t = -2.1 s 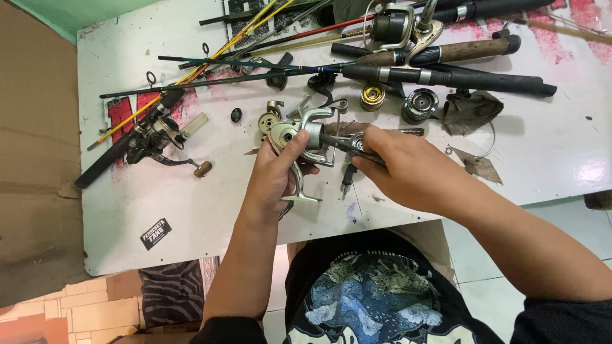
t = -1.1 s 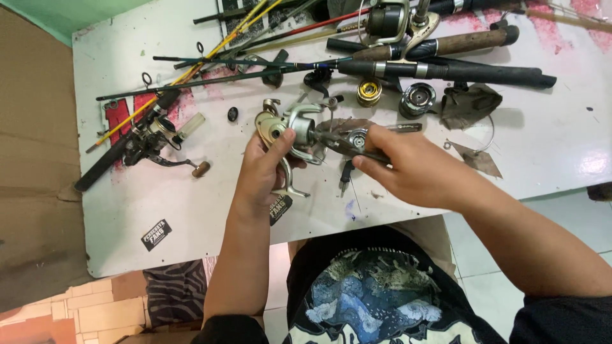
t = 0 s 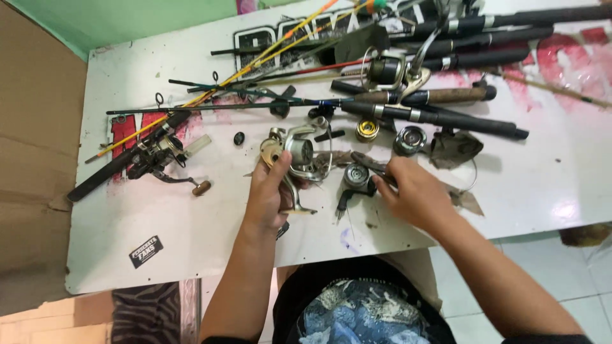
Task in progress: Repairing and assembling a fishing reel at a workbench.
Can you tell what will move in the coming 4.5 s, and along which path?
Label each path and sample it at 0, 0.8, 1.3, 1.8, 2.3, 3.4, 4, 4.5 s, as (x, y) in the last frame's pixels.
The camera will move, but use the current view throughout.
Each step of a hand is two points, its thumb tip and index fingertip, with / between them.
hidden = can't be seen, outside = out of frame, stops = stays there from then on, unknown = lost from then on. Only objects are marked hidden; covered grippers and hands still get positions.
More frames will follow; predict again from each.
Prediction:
silver spinning reel: (292, 157) (328, 163) (325, 170) (326, 173) (325, 169) (327, 168) (327, 167) (333, 168)
left hand: (284, 154)/(287, 153) (331, 171)/(324, 151) (330, 180)/(320, 159) (330, 182)/(321, 160) (329, 180)/(320, 157) (330, 181)/(318, 155) (328, 180)/(316, 153) (322, 177)/(328, 155)
right hand: (377, 182)/(392, 181) (348, 173)/(346, 159) (347, 179)/(346, 171) (351, 183)/(349, 170) (351, 183)/(350, 170) (350, 178)/(350, 170) (353, 179)/(355, 155) (348, 188)/(349, 161)

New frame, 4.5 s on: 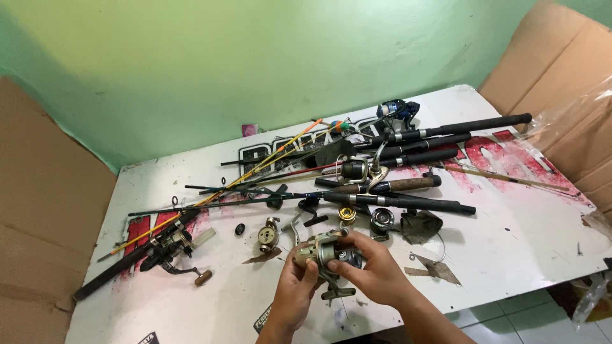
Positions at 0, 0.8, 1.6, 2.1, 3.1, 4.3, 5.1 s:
silver spinning reel: (319, 253) (319, 250) (316, 247) (318, 251) (313, 250) (312, 252) (306, 246)
left hand: (311, 262)/(315, 245) (311, 261)/(308, 243) (306, 258)/(303, 241) (306, 262)/(305, 245) (300, 259)/(298, 240) (298, 263)/(297, 243) (293, 259)/(288, 239)
right hand: (333, 267)/(331, 245) (346, 249)/(346, 223) (338, 276)/(334, 246) (338, 257)/(335, 230) (336, 264)/(339, 220) (338, 260)/(332, 229) (354, 250)/(344, 242)

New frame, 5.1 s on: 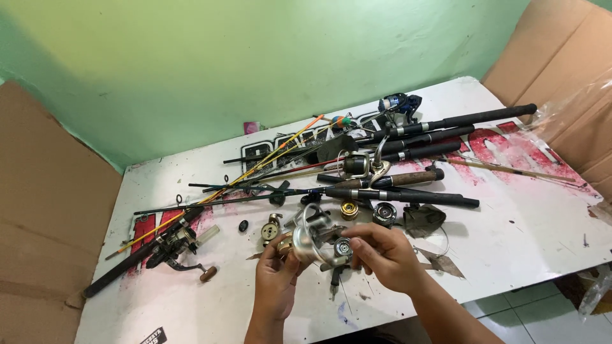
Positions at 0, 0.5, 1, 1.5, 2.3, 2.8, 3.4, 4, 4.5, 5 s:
right hand: (353, 245)/(343, 237) (338, 249)/(337, 223) (340, 257)/(334, 229) (335, 251)/(333, 223) (337, 248)/(336, 216) (343, 242)/(341, 217) (343, 248)/(336, 234) (324, 247)/(328, 232) (326, 257)/(322, 247) (323, 255)/(322, 246)

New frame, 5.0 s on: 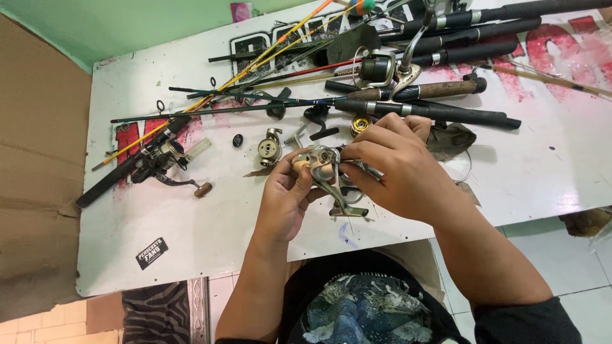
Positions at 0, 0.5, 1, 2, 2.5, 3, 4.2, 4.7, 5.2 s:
silver spinning reel: (321, 166) (320, 167) (320, 167) (320, 167) (320, 167) (321, 166) (314, 152) (330, 163) (329, 166)
left hand: (302, 176)/(306, 152) (303, 175)/(308, 152) (302, 175)/(307, 153) (305, 175)/(307, 151) (304, 174)/(307, 152) (304, 176)/(307, 151) (298, 164)/(297, 145) (309, 173)/(314, 150) (309, 177)/(311, 152)
right hand: (341, 173)/(341, 162) (344, 176)/(340, 157) (344, 172)/(348, 164) (345, 174)/(345, 160) (344, 176)/(344, 158) (347, 173)/(346, 162) (344, 171)/(351, 127) (351, 176)/(352, 126) (360, 164)/(357, 129)

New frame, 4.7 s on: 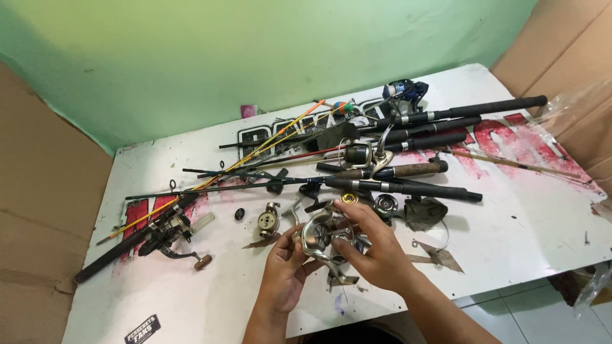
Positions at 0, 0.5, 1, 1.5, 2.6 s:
left hand: (300, 246)/(304, 226) (299, 249)/(301, 227) (296, 246)/(296, 225) (290, 243)/(290, 222) (298, 243)/(296, 222)
right hand: (336, 245)/(334, 204) (343, 234)/(338, 206) (334, 242)/(338, 199) (349, 238)/(346, 227) (336, 237)/(332, 212)

